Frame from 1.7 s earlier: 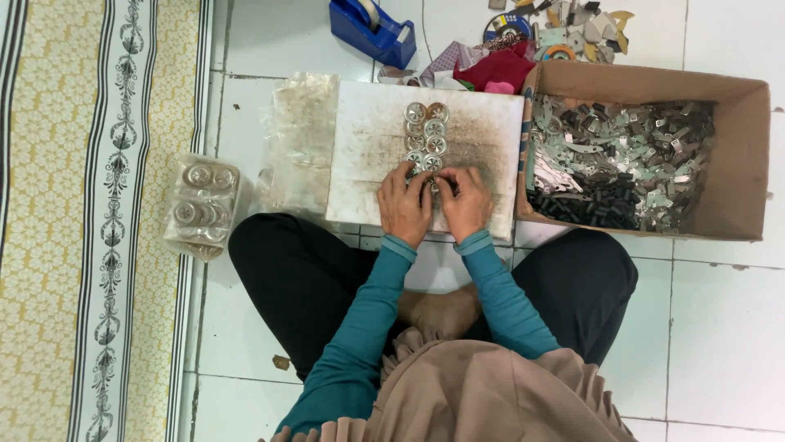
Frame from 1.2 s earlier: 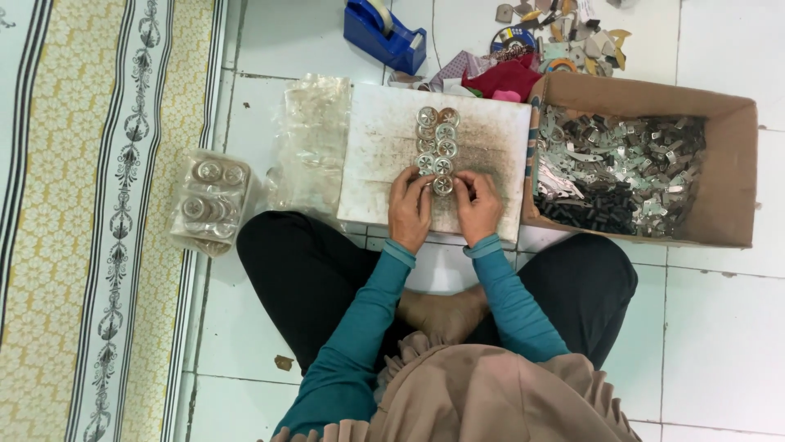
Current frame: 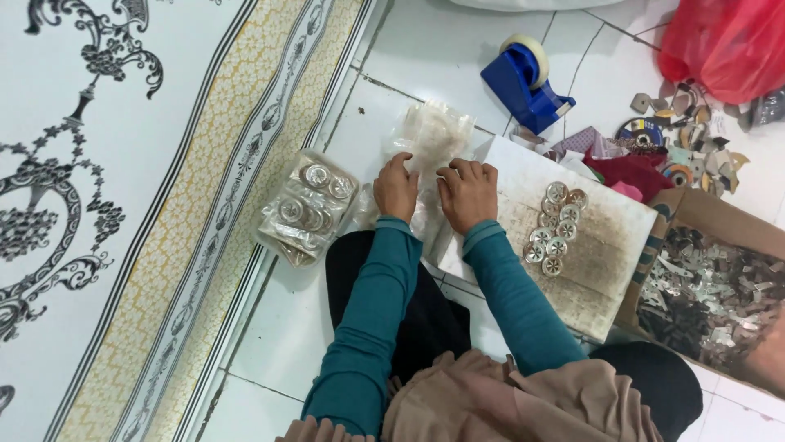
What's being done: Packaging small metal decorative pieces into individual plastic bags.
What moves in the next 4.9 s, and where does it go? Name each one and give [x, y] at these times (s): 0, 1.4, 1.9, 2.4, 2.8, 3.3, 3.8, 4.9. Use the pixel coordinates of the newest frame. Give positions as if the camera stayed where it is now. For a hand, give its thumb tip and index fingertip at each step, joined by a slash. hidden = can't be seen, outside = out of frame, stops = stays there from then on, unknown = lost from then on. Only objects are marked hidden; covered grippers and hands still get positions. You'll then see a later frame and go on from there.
clear plastic bag: [429, 166] [483, 282] [473, 264] [500, 292] [507, 318] [492, 313] [553, 310] [590, 297]
pair of round metal ornaments: [554, 257] [554, 257] [554, 257] [554, 257] [554, 257] [542, 257] [609, 303] hidden
left hand: [413, 173]/[407, 157] [429, 228]/[433, 239] [424, 238]/[406, 231] [527, 337]/[521, 322] [480, 326]/[493, 306] [484, 320]/[495, 304] [551, 281]/[559, 270] [576, 256]/[604, 267]
right hand: [440, 178]/[440, 174] [519, 292]/[510, 278] [502, 304]/[497, 302] [494, 334]/[499, 331] [541, 314]/[537, 316] [531, 263]/[541, 238] [594, 301]/[618, 287] [606, 261]/[614, 247]

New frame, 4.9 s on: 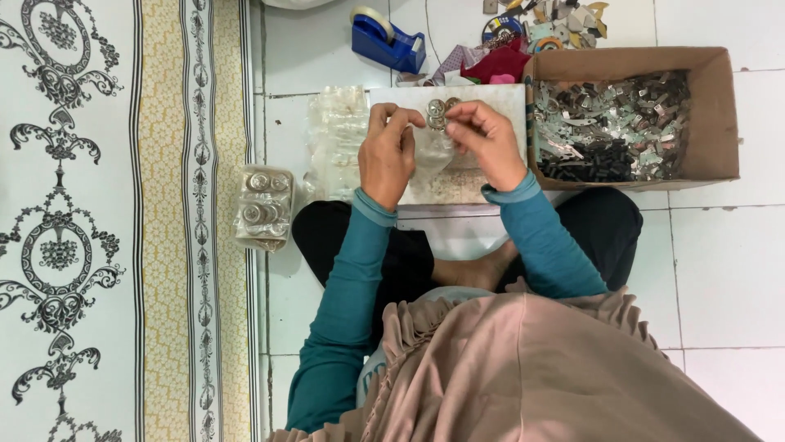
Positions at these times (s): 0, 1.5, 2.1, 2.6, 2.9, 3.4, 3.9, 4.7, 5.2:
clear plastic bag: [428, 153] [401, 162] [400, 171] [411, 161] [422, 149] [411, 138] [404, 145] [418, 148] [421, 139]
pair of round metal ornaments: hidden [431, 148] [430, 145] [459, 160] [466, 130] hidden hidden hidden hidden
left hand: [405, 131]/[420, 127] [377, 165]/[391, 148] [376, 174]/[383, 152] [389, 166]/[396, 145] [398, 149]/[409, 126] [388, 134]/[400, 104] [375, 145]/[389, 117] [393, 147]/[404, 122] [396, 137]/[406, 110]
right hand: [448, 127]/[448, 114] [431, 160]/[434, 146] [430, 159]/[447, 146] [454, 166]/[460, 150] [465, 139]/[478, 116] [457, 112]/[456, 97] [411, 154]/[415, 133] [450, 143]/[459, 127] [452, 132]/[460, 121]

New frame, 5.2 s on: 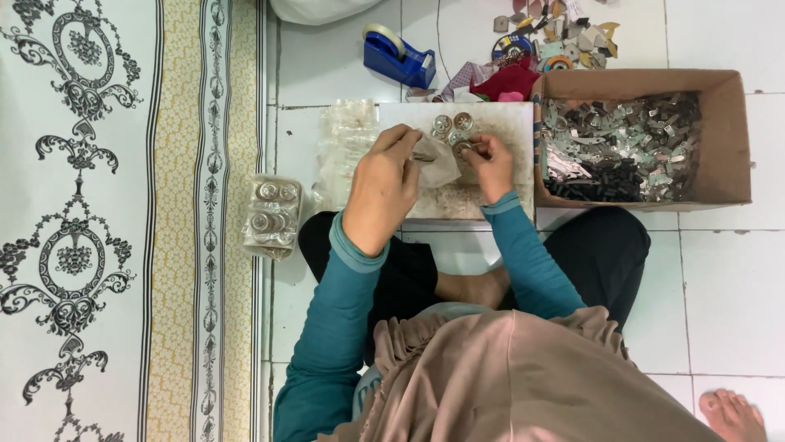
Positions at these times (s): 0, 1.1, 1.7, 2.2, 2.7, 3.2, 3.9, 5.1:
clear plastic bag: [432, 161] [415, 156] [423, 157] [415, 154] [419, 155] [410, 159] [419, 151] [411, 153]
round coppery metal ornament: [462, 122] [462, 123] [462, 139] [434, 136] hidden hidden hidden hidden
left hand: [408, 158]/[418, 132] [396, 149]/[403, 127] [405, 151]/[410, 127] [395, 147]/[398, 128] [398, 148]/[406, 125] [390, 151]/[394, 130] [396, 141]/[401, 121] [359, 183]/[364, 171]
right hand: [463, 149]/[471, 139] [458, 137]/[463, 107] [460, 141]/[464, 131] [430, 142]/[439, 124] [454, 120]/[451, 108] [444, 145]/[438, 128] [446, 115]/[432, 102] [429, 127]/[435, 126]

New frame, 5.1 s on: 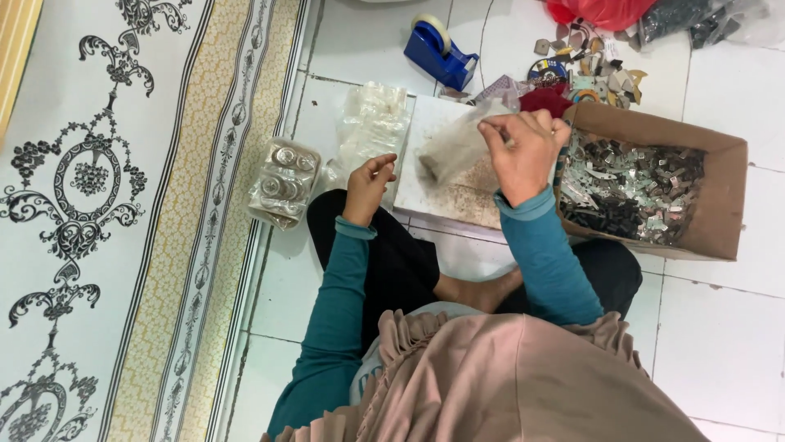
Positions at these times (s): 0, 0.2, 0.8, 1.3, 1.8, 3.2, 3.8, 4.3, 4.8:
clear plastic bag: [456, 147] [472, 145] [500, 145] [477, 196] [451, 203] [470, 226] [489, 213] [484, 224] [466, 183]
left hand: [389, 167]/[395, 156] [403, 184]/[406, 176] [438, 168]/[471, 182] [442, 158]/[441, 155] [452, 176]/[444, 167] [474, 206]/[466, 189] [502, 208]/[489, 198] [484, 204]/[471, 200] [447, 152]/[441, 124]
right hand: [480, 126]/[487, 126] [486, 125]/[494, 123] [530, 131]/[540, 132] [522, 252]/[520, 251] [498, 294]/[503, 301] [484, 209]/[490, 192] [497, 200]/[502, 195] [496, 200]/[496, 197] [489, 157]/[496, 145]

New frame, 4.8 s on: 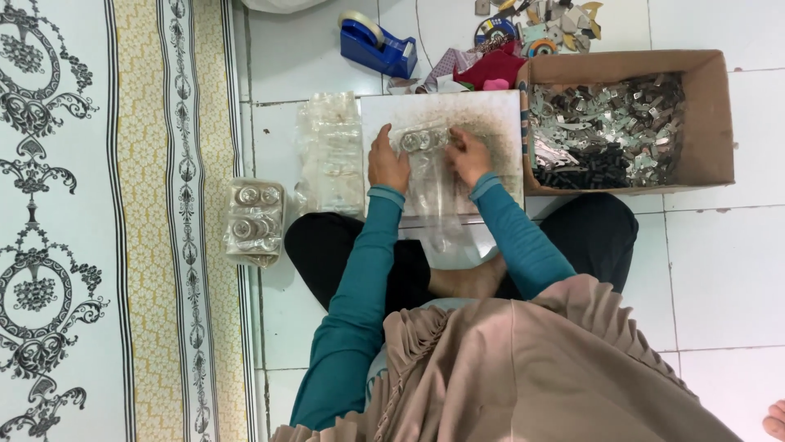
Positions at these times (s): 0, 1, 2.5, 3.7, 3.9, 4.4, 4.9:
left hand: [400, 152]/[387, 125] [422, 220]/[442, 198] [423, 226]/[439, 208] [413, 214]/[397, 185] [408, 206]/[395, 180] [406, 217]/[401, 186] [448, 222]/[437, 185]
right hand: [445, 146]/[451, 130] [463, 239]/[464, 235] [472, 219]/[456, 209] [449, 191]/[463, 158] [450, 191]/[465, 158] [455, 196]/[444, 177] [455, 201]/[443, 174]

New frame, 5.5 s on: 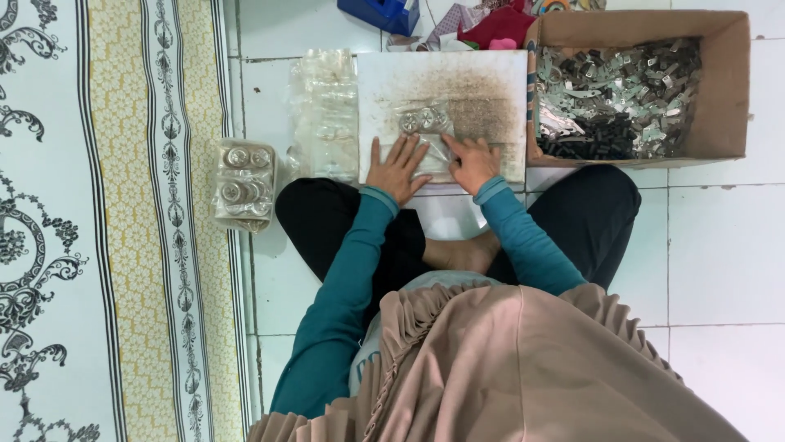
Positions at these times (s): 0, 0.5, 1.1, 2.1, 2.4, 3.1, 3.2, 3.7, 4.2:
left hand: [431, 177]/[428, 145] [441, 186]/[433, 149] [433, 190]/[431, 152] [417, 169]/[420, 159] [408, 158]/[410, 152] [428, 158]/[432, 146] [424, 159]/[428, 149] [420, 156]/[422, 150] [405, 142]/[402, 139]
right hand: [454, 163]/[441, 136] [451, 161]/[441, 134] [423, 187]/[433, 144] [443, 156]/[446, 150] [440, 143]/[444, 144] [438, 138]/[447, 138] [435, 139]/[445, 138] [432, 156]/[440, 143] [439, 136]/[451, 145]

